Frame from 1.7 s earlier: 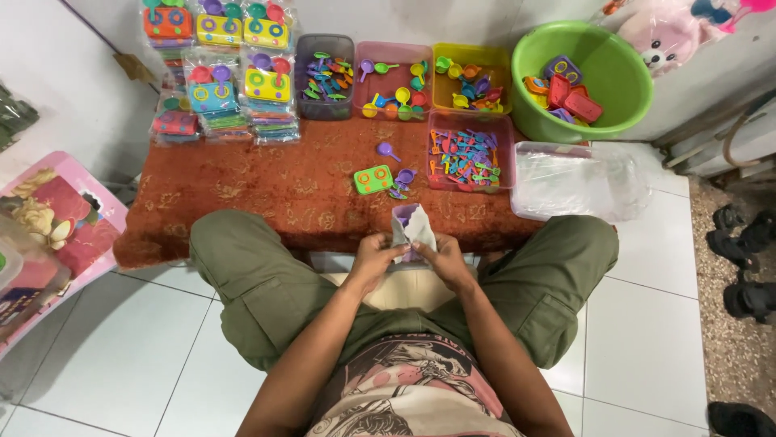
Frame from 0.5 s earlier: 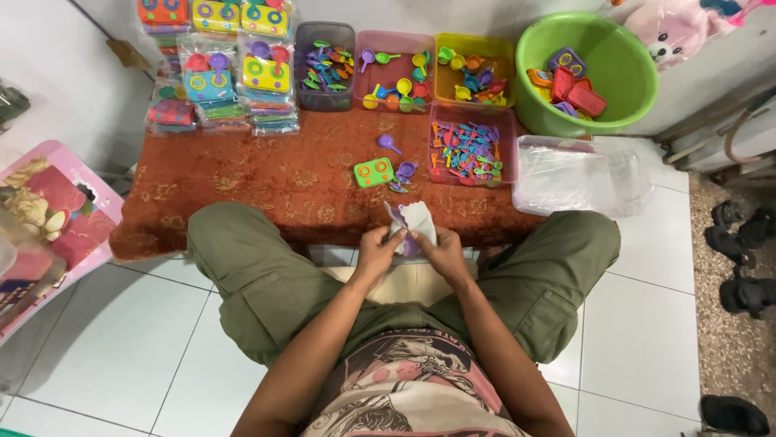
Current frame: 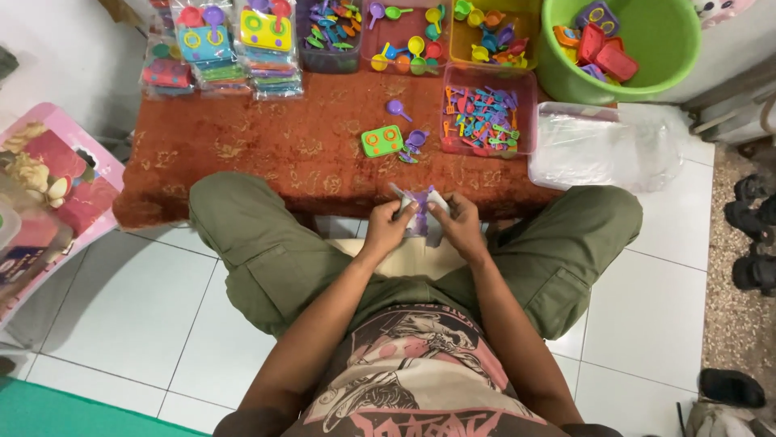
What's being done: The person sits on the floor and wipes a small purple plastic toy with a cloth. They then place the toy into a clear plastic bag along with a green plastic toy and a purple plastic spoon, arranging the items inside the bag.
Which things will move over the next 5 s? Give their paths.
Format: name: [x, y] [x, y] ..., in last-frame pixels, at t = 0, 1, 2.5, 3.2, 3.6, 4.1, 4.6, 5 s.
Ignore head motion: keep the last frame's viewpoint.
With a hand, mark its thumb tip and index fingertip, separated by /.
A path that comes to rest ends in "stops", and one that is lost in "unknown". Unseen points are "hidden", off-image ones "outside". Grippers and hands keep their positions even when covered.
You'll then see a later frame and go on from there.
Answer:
purple cloth: [418, 206] [410, 198] [315, 129] stops
green toy stove: [382, 142] [382, 142] [382, 142] [382, 142] [378, 142] [373, 143] [409, 147] [449, 114]
clear plastic bag: hidden hidden hidden [421, 168] [360, 149] [363, 58] [367, 78] [399, 83]
purple toy utensils: [420, 222] [427, 230] [425, 122] stops
left hand: [416, 206]/[408, 220] [424, 207]/[413, 216] [363, 162]/[330, 135] [405, 171]/[407, 165] [359, 113]/[361, 107] [351, 49]/[353, 49] [331, 53]/[330, 58] [348, 67]/[302, 63]
right hand: [429, 204]/[434, 200] [424, 203]/[427, 198] [566, 140]/[570, 131] [439, 123]/[430, 125] [371, 150]/[363, 133] [379, 150]/[370, 125] [459, 119]/[437, 122] [449, 112]/[449, 92]

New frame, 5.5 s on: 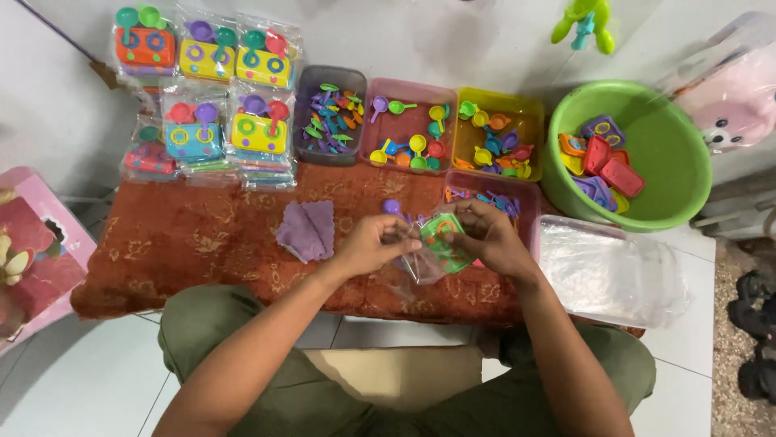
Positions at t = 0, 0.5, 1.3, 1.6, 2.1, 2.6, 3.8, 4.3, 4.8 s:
green toy stove: [445, 240] [496, 204] [450, 237] [452, 240] [453, 235] [472, 221] [458, 250] [450, 256] [438, 244]
clear plastic bag: [416, 257] [416, 253] [438, 258] [435, 269] [437, 271] [431, 284] [435, 287] [434, 284] [432, 279]
left hand: [420, 250]/[416, 235] [421, 249]/[415, 229] [447, 266]/[436, 248] [434, 253]/[418, 222] [432, 259]/[435, 254] [435, 272]/[436, 273] [435, 273]/[438, 267] [435, 267]/[438, 249] [422, 248]/[419, 220]
right hand: [446, 242]/[443, 211] [507, 200]/[520, 176] [451, 237]/[448, 231] [462, 238]/[455, 236] [461, 238]/[450, 226] [481, 224]/[486, 191] [453, 259]/[450, 222] [446, 251]/[442, 237] [446, 248]/[451, 218]

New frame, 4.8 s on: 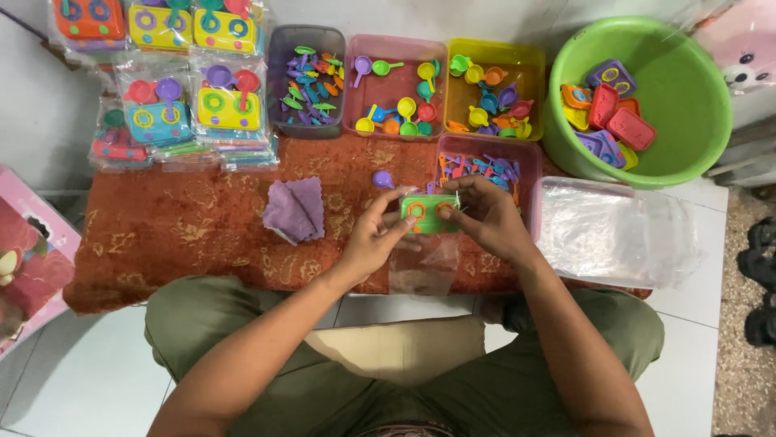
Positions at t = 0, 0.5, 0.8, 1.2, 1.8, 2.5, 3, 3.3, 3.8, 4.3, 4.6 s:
green toy stove: [430, 214] [429, 228] [421, 221] [421, 222] [425, 232] [422, 228] [401, 230] [404, 248] [400, 259] [446, 261] [446, 269]
clear plastic bag: [426, 251] [423, 252] [418, 248] [417, 247] [421, 243] [404, 246] [407, 236] [405, 257] [410, 260] [451, 268] [456, 263]
left hand: [413, 219]/[409, 190] [409, 210]/[412, 199] [401, 205]/[404, 196] [401, 206]/[403, 199] [407, 213]/[407, 207] [406, 222]/[408, 202] [410, 245]/[410, 215] [402, 244]/[410, 230] [414, 286]/[416, 230] [414, 273]/[417, 262] [406, 273]/[410, 247]
right hand: [439, 218]/[443, 186] [440, 217]/[443, 208] [439, 223]/[437, 188] [436, 226]/[439, 204] [431, 230]/[430, 218] [410, 235]/[408, 219] [405, 237]/[412, 232] [410, 250]/[416, 234] [415, 263]/[417, 262] [467, 278]/[462, 276] [494, 280]/[488, 279]

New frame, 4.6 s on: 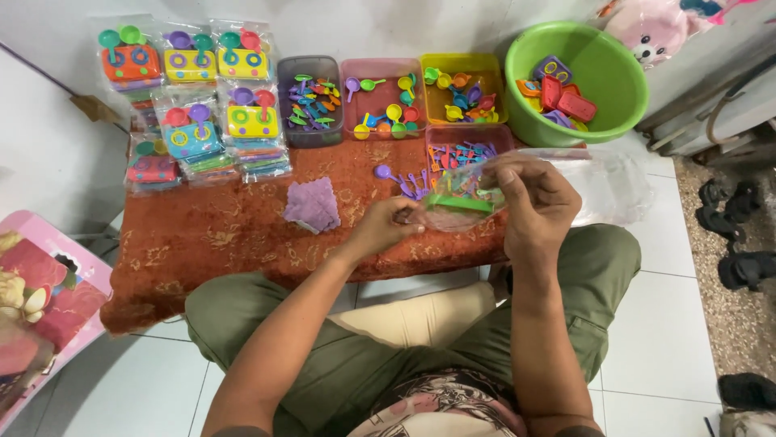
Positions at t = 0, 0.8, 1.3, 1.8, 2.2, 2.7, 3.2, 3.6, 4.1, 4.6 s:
green toy stove: [460, 204] [406, 194] [376, 188] [368, 188] [376, 208] [391, 245] [416, 289] [419, 288] [418, 282] [424, 278]
clear plastic bag: [467, 197] [391, 158] [355, 137] [347, 139] [357, 152] [383, 188] [420, 236] [427, 240] [431, 240] [439, 229]
small purple toy dishes: [404, 201] [404, 201] [404, 201] [418, 203] [429, 205] [442, 207] [472, 212] [446, 198] [437, 203] [444, 204]
left hand: [423, 233]/[423, 211] [432, 231]/[404, 177] [355, 159]/[366, 152] [348, 158]/[361, 151] [356, 168]/[368, 161] [373, 197]/[385, 192] [416, 242]/[423, 235] [426, 249]/[436, 238] [429, 250]/[438, 237] [433, 251]/[440, 239]
right hand: [502, 172]/[497, 173] [389, 169]/[392, 162] [402, 171]/[405, 168] [401, 212]/[402, 208] [406, 217]/[410, 214] [440, 209]/[438, 198] [482, 204]/[483, 191] [454, 197]/[452, 187] [447, 207]/[446, 201] [451, 198]/[449, 191]

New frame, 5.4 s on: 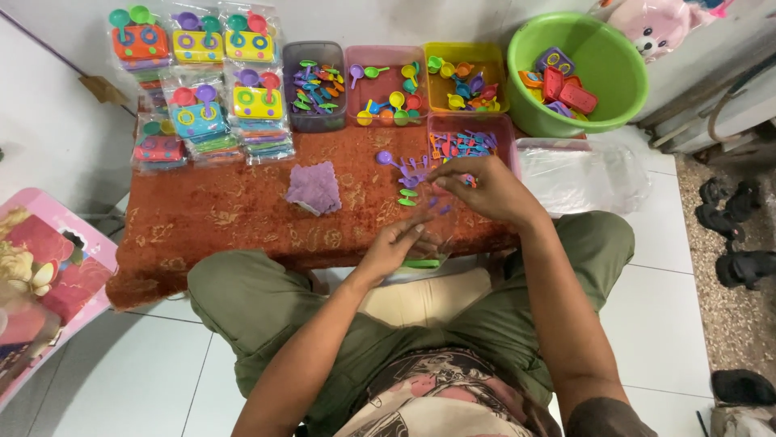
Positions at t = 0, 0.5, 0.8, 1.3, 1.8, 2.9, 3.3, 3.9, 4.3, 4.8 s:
green toy stove: [421, 261] [425, 270] [438, 249] [435, 243] [434, 242] [423, 218] [416, 217] [405, 223] [374, 212] [371, 218]
clear plastic bag: [434, 214] [429, 219] [460, 194] [454, 185] [451, 183] [439, 156] [450, 176] [402, 176] [352, 154] [359, 161]
small purple toy dishes: [439, 205] [444, 213] [468, 204] [436, 227] [435, 221] [428, 214] [427, 216] [393, 217] [371, 217] [367, 222]
left hand: [429, 227]/[437, 220] [434, 235]/[438, 220] [433, 254]/[438, 237] [432, 247]/[436, 231] [426, 231]/[432, 220] [415, 217]/[425, 214] [414, 220]/[423, 210] [399, 201]/[406, 181] [350, 177]/[366, 167] [355, 177]/[368, 171]
right hand: [440, 183]/[432, 175] [444, 206]/[446, 195] [468, 190]/[471, 179] [450, 217]/[450, 193] [446, 221]/[444, 208] [439, 197]/[434, 195] [438, 201]/[438, 195] [413, 196]/[408, 188] [409, 189]/[406, 184] [410, 195]/[404, 182]

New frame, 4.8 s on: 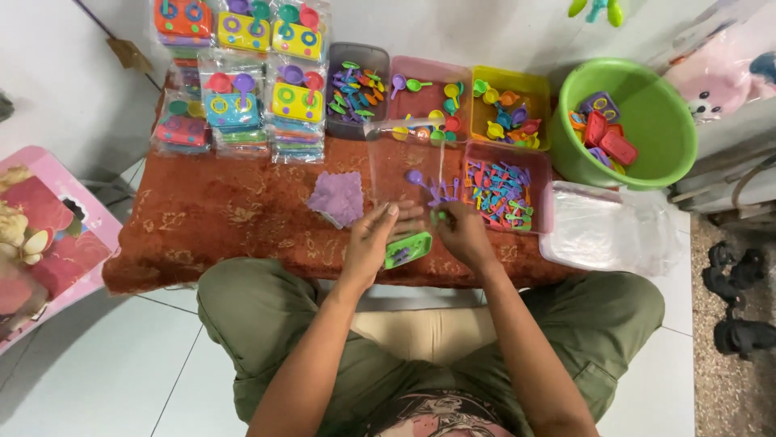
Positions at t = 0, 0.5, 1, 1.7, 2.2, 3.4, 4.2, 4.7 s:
green toy stove: [407, 250] [427, 270] [433, 273] [453, 300] [467, 289] [496, 322] [475, 321] [461, 309]
clear plastic bag: [405, 188] [449, 223] [452, 236] [462, 244] [490, 230] [519, 243] [463, 245] [458, 238]
small purple toy dishes: [403, 254] [426, 276] [431, 279] [449, 307] hidden [485, 327] [464, 322] [449, 313]
small green toy lids: [438, 216] [492, 179] [478, 202] [463, 218] [498, 205] [512, 301] [474, 303] [464, 304]
left hand: [399, 206]/[411, 200] [440, 232]/[445, 231] [439, 243]/[447, 243] [456, 260]/[467, 243] [475, 284]/[480, 258] [490, 310]/[499, 293] [470, 307]/[474, 300] [451, 303]/[451, 289]
right hand: [440, 223]/[436, 209] [498, 187]/[510, 171] [486, 198]/[486, 190] [497, 234]/[530, 165] [496, 209]/[497, 192] [511, 282]/[516, 251] [477, 290]/[479, 268] [464, 286]/[469, 270]

